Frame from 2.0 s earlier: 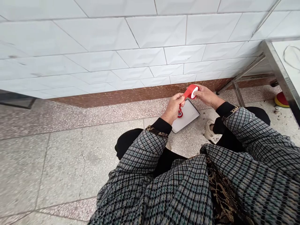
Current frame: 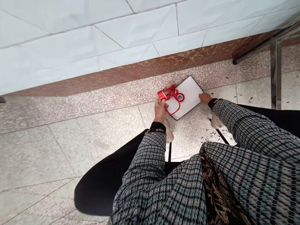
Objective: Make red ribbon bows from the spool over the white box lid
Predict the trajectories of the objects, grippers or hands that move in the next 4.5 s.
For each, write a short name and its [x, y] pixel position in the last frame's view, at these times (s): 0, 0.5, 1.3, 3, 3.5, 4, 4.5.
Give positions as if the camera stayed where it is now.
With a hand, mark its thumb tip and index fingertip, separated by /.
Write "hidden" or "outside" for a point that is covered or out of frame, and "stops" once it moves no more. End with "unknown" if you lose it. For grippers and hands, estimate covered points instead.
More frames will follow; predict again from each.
red ribbon spool with white face: [163, 95] [170, 94] [169, 99] [165, 89] [168, 77] [171, 84] [166, 82]
red ribbon spool with grey core: [180, 97] [180, 97] [180, 97] [174, 98] [179, 93] [184, 104] [185, 104]
left hand: [168, 96]/[163, 98] [174, 98]/[171, 97] [173, 101]/[171, 100] [163, 89]/[169, 88] [164, 77]/[170, 77] [168, 89]/[169, 81] [165, 89]/[158, 73]
right hand: [199, 100]/[198, 101] [199, 98]/[199, 100] [199, 99]/[199, 101] [180, 96]/[178, 94] [194, 85]/[192, 89] [203, 95]/[198, 97] [205, 94]/[201, 98]

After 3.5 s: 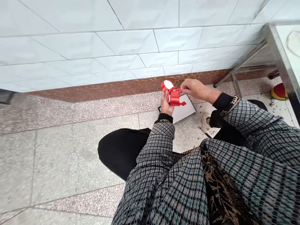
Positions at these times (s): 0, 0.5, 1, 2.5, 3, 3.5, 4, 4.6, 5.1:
red ribbon spool with white face: [167, 86] [169, 86] [167, 82] [165, 85] [165, 84] [163, 84] [164, 86] [161, 86] [160, 84]
left hand: [165, 86]/[168, 88] [167, 87]/[168, 86] [166, 84]/[162, 79] [166, 88]/[162, 82] [164, 88]/[163, 82] [161, 89]/[162, 83] [162, 90]/[163, 85] [160, 89]/[161, 86] [161, 91]/[160, 84]
right hand: [183, 90]/[182, 92] [187, 88]/[185, 93] [188, 88]/[187, 93] [184, 99]/[183, 101] [181, 101]/[182, 99] [178, 102]/[181, 98] [176, 102]/[184, 99] [179, 100]/[180, 100] [179, 100]/[181, 98]

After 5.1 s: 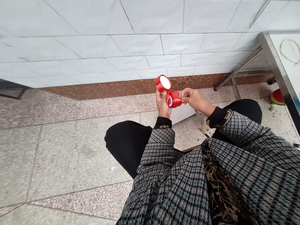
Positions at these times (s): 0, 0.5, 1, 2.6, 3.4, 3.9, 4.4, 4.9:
red ribbon spool with white face: [163, 83] [164, 85] [164, 86] [170, 87] [172, 88] [173, 89] [167, 86] [158, 86]
red ribbon spool with grey core: [174, 99] [174, 100] [174, 100] [175, 105] [175, 106] [176, 107] [175, 103] [182, 98]
left hand: [163, 88]/[163, 83] [164, 89]/[164, 86] [163, 90]/[164, 87] [166, 90]/[171, 93] unknown
right hand: [180, 99]/[181, 96] [181, 98]/[180, 98] [180, 98]/[178, 96] [180, 104]/[175, 101] [181, 105]/[180, 103] [179, 105]/[179, 104] [179, 101]/[174, 97] [182, 101]/[181, 91]

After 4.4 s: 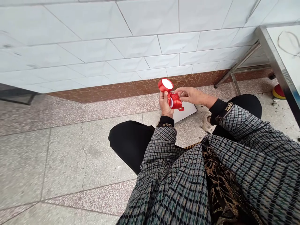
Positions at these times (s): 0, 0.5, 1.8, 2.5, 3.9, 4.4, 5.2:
red ribbon spool with white face: [166, 85] [157, 86] [178, 69] [190, 69] [190, 68] [185, 70] [184, 88]
red ribbon spool with grey core: [175, 101] [182, 97] hidden hidden hidden hidden hidden
left hand: [165, 87]/[167, 87] [157, 88]/[159, 88] [176, 75]/[176, 76] [176, 80]/[173, 83] [179, 74]/[173, 81] [183, 72]/[182, 71] [185, 90]/[181, 89]
right hand: [179, 100]/[173, 96] [182, 99]/[181, 90] [182, 70]/[178, 70] [188, 72]/[187, 68] [189, 68]/[189, 68] [183, 69]/[185, 70] [186, 91]/[184, 88]

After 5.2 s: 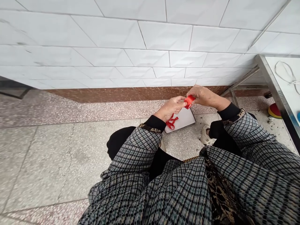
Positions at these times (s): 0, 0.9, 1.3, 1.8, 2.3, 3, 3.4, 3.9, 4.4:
red ribbon spool with white face: [189, 101] [189, 107] [191, 104] [189, 106] [192, 98] [191, 92] [191, 92] [187, 95] [193, 94]
left hand: [190, 103]/[187, 101] [190, 101]/[184, 106] [183, 97]/[174, 103] [182, 94]/[175, 101] [184, 96]/[176, 103] [188, 95]/[184, 103] [189, 96]/[187, 92] [186, 97]/[186, 97] [187, 99]/[184, 102]
right hand: [190, 104]/[189, 101] [192, 110]/[192, 105] [190, 108]/[193, 101] [189, 109]/[192, 103] [192, 100]/[194, 94] [193, 94]/[190, 91] [192, 94]/[188, 89] [189, 98]/[185, 91] [193, 98]/[192, 92]

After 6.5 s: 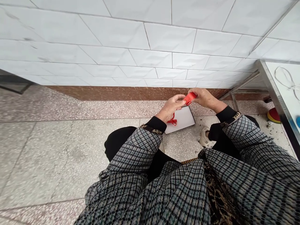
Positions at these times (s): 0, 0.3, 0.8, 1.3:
left hand: [187, 101]/[185, 100] [187, 99]/[182, 102] [189, 100]/[188, 98] [186, 95]/[181, 100]

